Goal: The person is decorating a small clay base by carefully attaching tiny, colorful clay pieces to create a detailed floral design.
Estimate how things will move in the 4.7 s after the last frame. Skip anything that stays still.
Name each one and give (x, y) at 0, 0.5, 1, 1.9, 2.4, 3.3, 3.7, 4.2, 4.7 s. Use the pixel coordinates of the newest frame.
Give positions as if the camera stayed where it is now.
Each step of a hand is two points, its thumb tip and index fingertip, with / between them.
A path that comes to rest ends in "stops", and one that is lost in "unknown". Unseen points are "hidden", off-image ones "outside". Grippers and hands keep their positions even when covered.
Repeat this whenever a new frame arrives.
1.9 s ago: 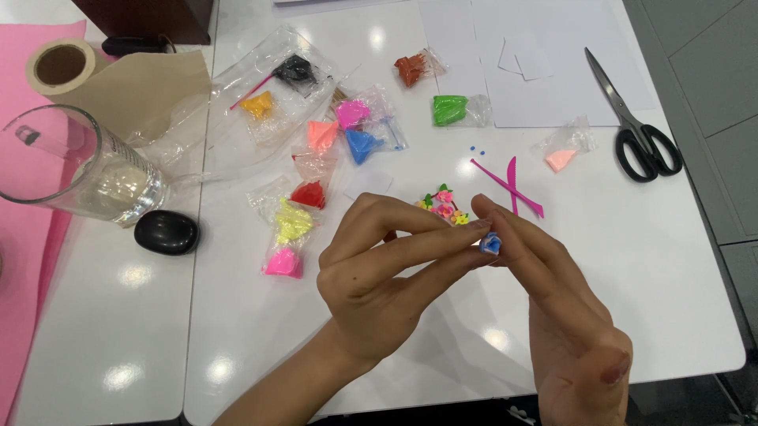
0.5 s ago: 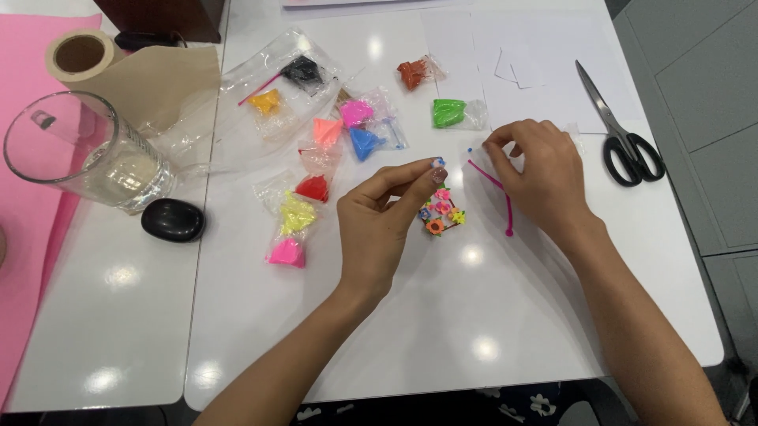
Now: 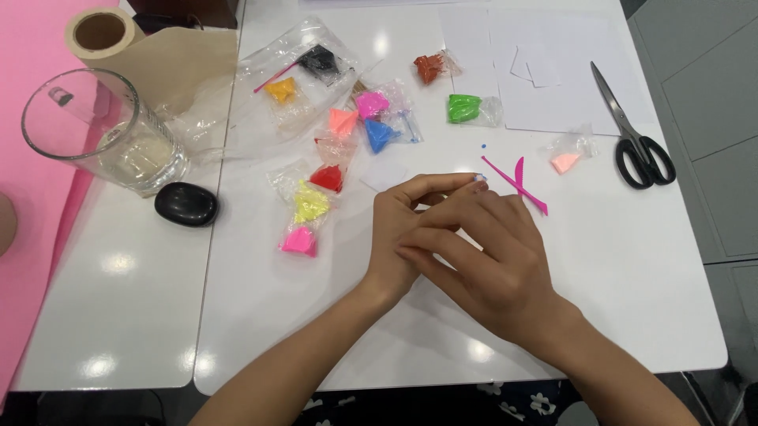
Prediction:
small blue clay rose: (480, 179) (484, 179) (488, 179) (501, 186) (501, 187) (502, 185) (533, 241) (546, 260) (543, 255)
tiny blue clay piece: hidden hidden hidden hidden hidden hidden (549, 229) (555, 253) (553, 254)
left hand: (474, 190)/(476, 182) (460, 211)/(476, 196) (486, 187)/(486, 183) (496, 198)/(496, 184) (497, 197)/(496, 184) (500, 195)/(497, 182) (529, 247)/(522, 221) (537, 264)/(531, 239) (535, 258)/(528, 235)
right hand: (407, 234)/(414, 236) (414, 255)/(427, 254) (533, 175)/(527, 186) (540, 181)/(535, 183) (539, 174)/(535, 178) (533, 176)/(530, 183) (548, 231)/(541, 233) (558, 257)/(545, 253) (553, 258)/(542, 255)

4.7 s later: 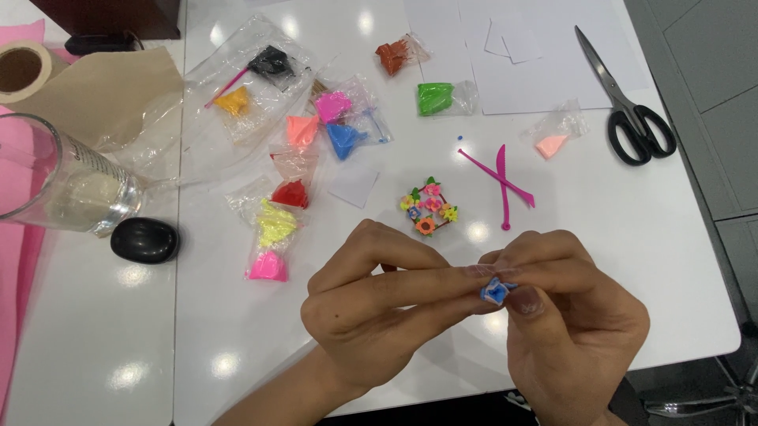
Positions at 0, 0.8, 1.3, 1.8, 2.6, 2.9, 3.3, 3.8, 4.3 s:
small blue clay rose: (494, 291) (485, 288) (482, 285) (486, 285) (467, 257) (449, 244) (445, 240) (466, 245) (456, 211)
tiny blue clay piece: (459, 137) (459, 137) (459, 137) (459, 137) (459, 137) (459, 137) (459, 137) (505, 152) (578, 176)
left hand: (489, 291)/(473, 271) (482, 284)/(462, 269) (480, 273)/(457, 273) (490, 277)/(464, 267) (466, 261)/(446, 238) (452, 249)/(431, 233) (443, 243)/(426, 224) (464, 248)/(449, 231) (452, 220)/(445, 202)
right hand: (515, 283)/(503, 278) (577, 317)/(493, 286) (583, 320)/(485, 276) (588, 316)/(491, 269) (594, 323)/(466, 241) (587, 192)/(553, 154) (471, 140)/(466, 134) (463, 137)/(467, 142) (599, 159)/(554, 190)

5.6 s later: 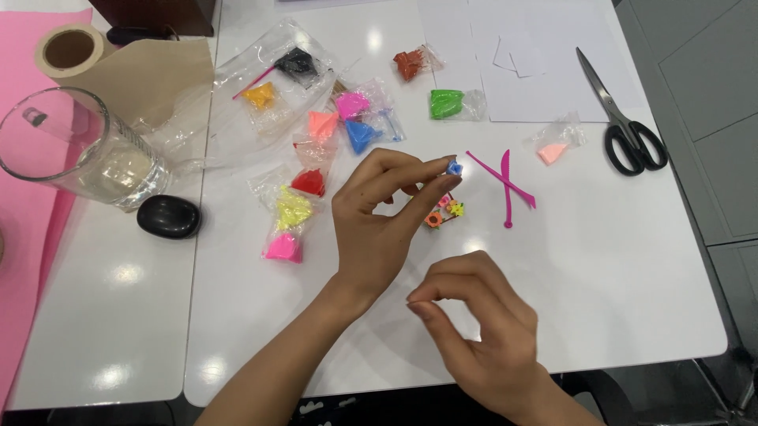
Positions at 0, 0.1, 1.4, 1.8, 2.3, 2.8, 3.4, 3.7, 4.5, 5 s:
small blue clay rose: (454, 169) (460, 175) (490, 207) (493, 212) (502, 221) (506, 235) (511, 241) (510, 242) (498, 224) (492, 216)
left hand: (450, 181)/(447, 165) (456, 186)/(453, 169) (485, 216)/(481, 194) (482, 216)/(483, 196) (493, 230)/(489, 204) (499, 241)/(498, 212) (503, 239)/(500, 214) (504, 238)/(500, 216) (486, 224)/(489, 204) (478, 217)/(475, 203)
right hand: (422, 295)/(421, 294) (457, 282)/(459, 288) (541, 225)/(512, 235) (532, 222)/(506, 215) (590, 241)/(522, 221) (596, 268)/(515, 229) (609, 285)/(523, 237) (609, 291)/(519, 239) (595, 280)/(503, 221) (580, 279)/(496, 210)

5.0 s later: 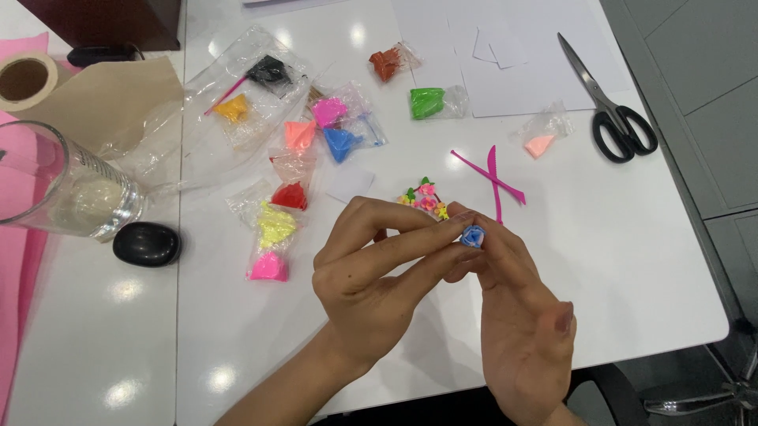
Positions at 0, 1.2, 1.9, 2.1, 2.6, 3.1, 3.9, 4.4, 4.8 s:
small blue clay rose: (471, 237) (483, 221) (492, 235) (490, 234) (487, 191) (461, 195) (440, 200) (435, 205) (437, 207)
left hand: (457, 238)/(452, 226) (470, 229)/(482, 233) (472, 237)/(486, 242) (474, 235)/(482, 250) (436, 201)/(441, 178) (437, 238)/(413, 156) (415, 217)/(400, 147) (427, 233)/(397, 148) (429, 223)/(399, 148)
right hand: (568, 303)/(477, 227) (506, 236)/(508, 194) (487, 251)/(482, 210) (487, 248)/(490, 210) (483, 202)/(484, 150) (462, 205)/(443, 173) (445, 203)/(420, 187) (440, 210)/(427, 192) (449, 212)/(443, 195)

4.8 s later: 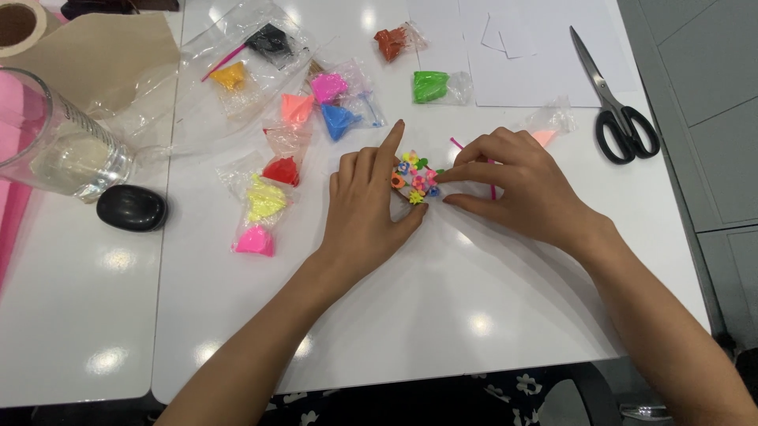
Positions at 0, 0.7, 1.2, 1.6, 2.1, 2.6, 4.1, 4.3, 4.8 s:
thin pink sculpting tool: (461, 146) (461, 146) (461, 146) (461, 146) (473, 159) (511, 138) (484, 219) stops
left hand: (424, 206)/(400, 127) (422, 208)/(406, 132) (419, 209)/(409, 133) (414, 212)/(412, 133) (413, 216)/(407, 135) (407, 211)/(406, 138) (425, 203)/(426, 145) stops
right hand: (445, 197)/(441, 178) (430, 197)/(430, 193) (431, 195)/(428, 185) (534, 141)/(527, 131) (480, 163)/(479, 153) (513, 138)/(499, 124) (464, 217)/(473, 215) (462, 217)/(470, 215) (460, 213)/(466, 212)

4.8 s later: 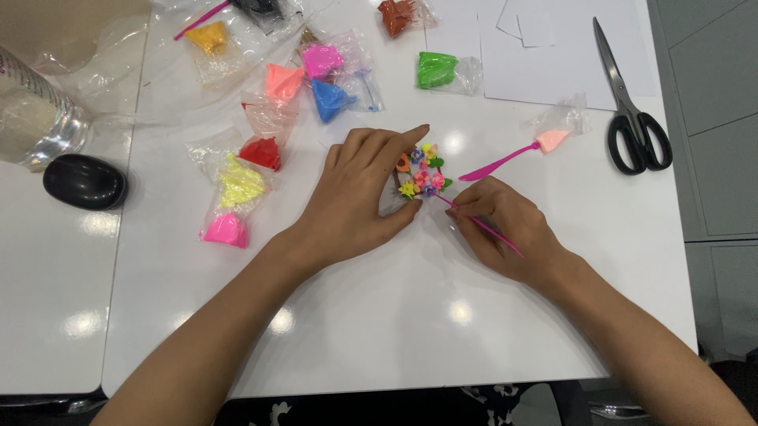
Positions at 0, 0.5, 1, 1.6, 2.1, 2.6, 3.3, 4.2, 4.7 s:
small blue clay rose: (428, 191) (428, 191) (428, 191) (428, 191) (428, 191) (428, 191) (428, 191) (428, 191) (402, 171)
thin pink sculpting tool: (478, 222) (479, 213) (479, 210) (484, 205) (483, 203) (487, 200) (520, 187) (505, 191) (535, 180)
left hand: (418, 201)/(427, 135) (416, 201)/(427, 136) (417, 202)/(428, 137) (425, 195)/(426, 136) (425, 194)/(426, 136) (426, 193)/(426, 137) (428, 195)/(424, 132) (422, 219)/(396, 111) (404, 198)/(407, 120)
right hand: (455, 213)/(463, 213) (456, 206)/(464, 203) (456, 200)/(463, 203) (462, 197)/(462, 197) (460, 193)/(458, 195) (465, 188)/(460, 191) (505, 175)/(470, 163) (490, 173)/(453, 163) (524, 161)/(485, 170)

